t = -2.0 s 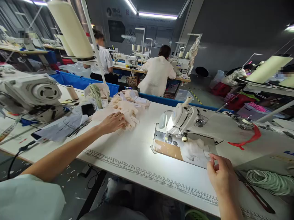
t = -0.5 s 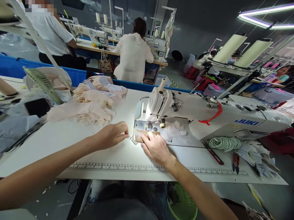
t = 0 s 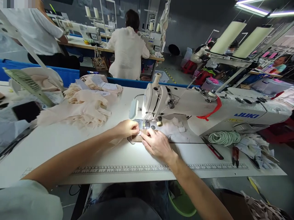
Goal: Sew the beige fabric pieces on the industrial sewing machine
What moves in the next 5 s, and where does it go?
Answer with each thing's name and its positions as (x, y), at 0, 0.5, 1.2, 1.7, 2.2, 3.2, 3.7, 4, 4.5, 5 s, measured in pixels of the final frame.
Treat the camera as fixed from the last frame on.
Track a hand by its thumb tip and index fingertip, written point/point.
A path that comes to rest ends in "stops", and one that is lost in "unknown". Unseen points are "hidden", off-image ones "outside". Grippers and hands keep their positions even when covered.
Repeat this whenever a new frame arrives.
sheer beige fabric piece: (129, 136) (130, 136) (129, 136) (129, 136) hidden hidden hidden hidden (119, 133) (101, 156)
small white mesh piece: (142, 133) (142, 133) (142, 134) (142, 134) (141, 135) (149, 127) (149, 126) (149, 126) (136, 132) (130, 136)
left hand: (138, 132)/(136, 133) (138, 132)/(136, 134) (139, 133)/(136, 134) (138, 132)/(137, 133) (136, 142)/(138, 141) (142, 134)/(140, 134) (142, 134)/(139, 134) (141, 131)/(140, 132) (127, 125)/(125, 129) (113, 129)/(111, 137)
right hand: (143, 140)/(141, 133) (148, 138)/(145, 137) (146, 138)/(143, 137) (143, 140)/(141, 138) (142, 140)/(142, 141) (155, 129)/(153, 128) (154, 123)/(155, 128) (156, 124)/(157, 131) (140, 137)/(140, 135) (134, 135)/(131, 134)

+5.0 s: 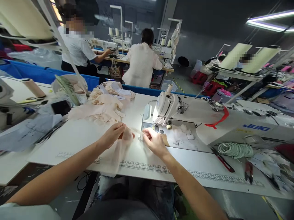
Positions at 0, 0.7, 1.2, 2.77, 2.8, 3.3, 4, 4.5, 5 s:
sheer beige fabric piece: (117, 150) (106, 136) (106, 136) (106, 136) (106, 136) (106, 136) (110, 138) (110, 134) (111, 134)
sheer beige fabric piece: hidden (109, 100) (109, 96) (132, 142) (132, 142) (132, 143) (126, 136) (126, 132) (126, 132)
small white mesh piece: (142, 136) (144, 139) (146, 139) (152, 134) (153, 135) (152, 135) (152, 136) (157, 130) (158, 130)
left hand: (130, 127)/(127, 134) (115, 103)/(117, 103) (116, 92)/(115, 95) (147, 133)/(145, 135) (147, 133)/(146, 135) (148, 133)/(146, 135) (147, 142)/(153, 139) (150, 137)/(151, 135) (150, 137)/(151, 135)
right hand: (145, 135)/(143, 134) (156, 137)/(153, 136) (156, 137)/(152, 135) (161, 139)/(154, 138) (161, 139)/(154, 138) (158, 140)/(153, 137) (156, 142)/(152, 139) (164, 136)/(158, 133) (164, 131)/(161, 132)

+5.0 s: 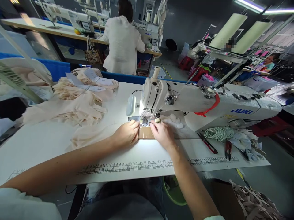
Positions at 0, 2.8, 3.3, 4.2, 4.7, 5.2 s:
small white mesh piece: hidden (167, 126) (176, 127) (144, 131) (140, 129) (167, 127)
left hand: (138, 132)/(139, 130) (141, 211)/(153, 206) (175, 122)/(173, 122) (124, 126)/(122, 130) (122, 125)/(121, 129) (96, 115)/(98, 116)
right hand: (152, 123)/(150, 124) (177, 128)/(176, 129) (179, 128)/(178, 129) (162, 133)/(159, 131) (151, 131)/(150, 133) (181, 124)/(179, 121)

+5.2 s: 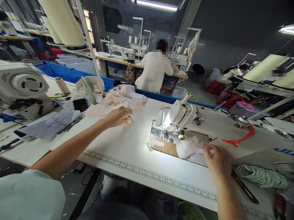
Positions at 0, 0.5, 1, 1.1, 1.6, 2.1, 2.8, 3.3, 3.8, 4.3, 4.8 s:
sheer beige fabric piece: (110, 112) (112, 113) (135, 142) (134, 148) (139, 146) (138, 147) (141, 139) (143, 135) (144, 134) (146, 132) (142, 130)
small white mesh piece: (188, 148) (183, 148) (159, 142) (160, 142) (162, 143) (161, 143) (161, 144) (168, 138) stops
left hand: (129, 120)/(130, 121) (128, 116)/(126, 117) (153, 139)/(150, 140) (159, 140)/(156, 142) (158, 141)/(156, 142) (158, 140)/(156, 142) (160, 152)/(162, 149) (160, 144)/(160, 141) (160, 143)/(161, 142) (161, 142)/(161, 142) (154, 132)/(155, 133)
right hand: (204, 148)/(203, 145) (190, 147)/(185, 144) (160, 151)/(159, 147) (159, 151)/(160, 149) (165, 151)/(163, 147) (165, 150)/(162, 144) (162, 149)/(161, 145) (173, 144)/(171, 141) (174, 142)/(171, 142) (175, 136)/(174, 142) (174, 140)/(173, 147)

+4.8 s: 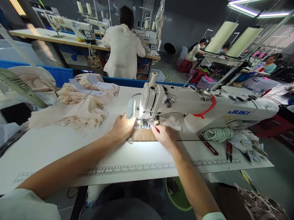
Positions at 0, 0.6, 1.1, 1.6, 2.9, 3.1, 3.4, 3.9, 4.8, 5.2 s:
sheer beige fabric piece: (117, 125) (101, 151) (95, 135) stops
sheer beige fabric piece: hidden hidden (59, 115) (48, 111) (110, 154) (111, 154) (110, 154) (111, 157) (111, 158) (110, 138)
small white mesh piece: (147, 125) (130, 135) (133, 137) (134, 138) (143, 130) (143, 131) (142, 130) (145, 131) (147, 127) (146, 126)
left hand: (131, 124)/(133, 124) (113, 130)/(111, 136) (86, 119)/(93, 116) (40, 93)/(47, 99) (139, 129)/(136, 131) (140, 129)/(137, 131) (139, 130)/(137, 130) (138, 137)/(142, 136) (139, 136)/(138, 136) (139, 136)/(139, 134)
right hand: (152, 126)/(153, 133) (133, 134)/(132, 134) (140, 131)/(140, 134) (147, 140)/(143, 139) (148, 137)/(144, 137) (149, 135)/(147, 137) (146, 136)/(143, 133) (144, 137)/(144, 136) (154, 131)/(149, 130) (152, 127)/(150, 128)

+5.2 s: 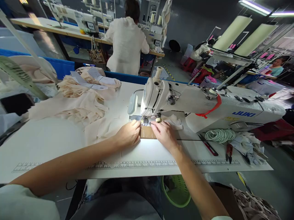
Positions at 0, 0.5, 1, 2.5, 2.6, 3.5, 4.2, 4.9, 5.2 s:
small white mesh piece: (147, 123) (149, 122) (136, 130) hidden hidden hidden hidden hidden hidden
small white mesh piece: hidden hidden hidden (168, 129) (167, 128) (175, 127) (150, 132) (166, 129) (162, 131)
right hand: (153, 125)/(151, 126) (154, 120)/(155, 127) (143, 131)/(141, 130) (168, 159)/(163, 158) (175, 131)/(173, 130) (177, 129)/(174, 126) (173, 132)/(171, 132) (172, 129)/(170, 129) (163, 133)/(160, 132)

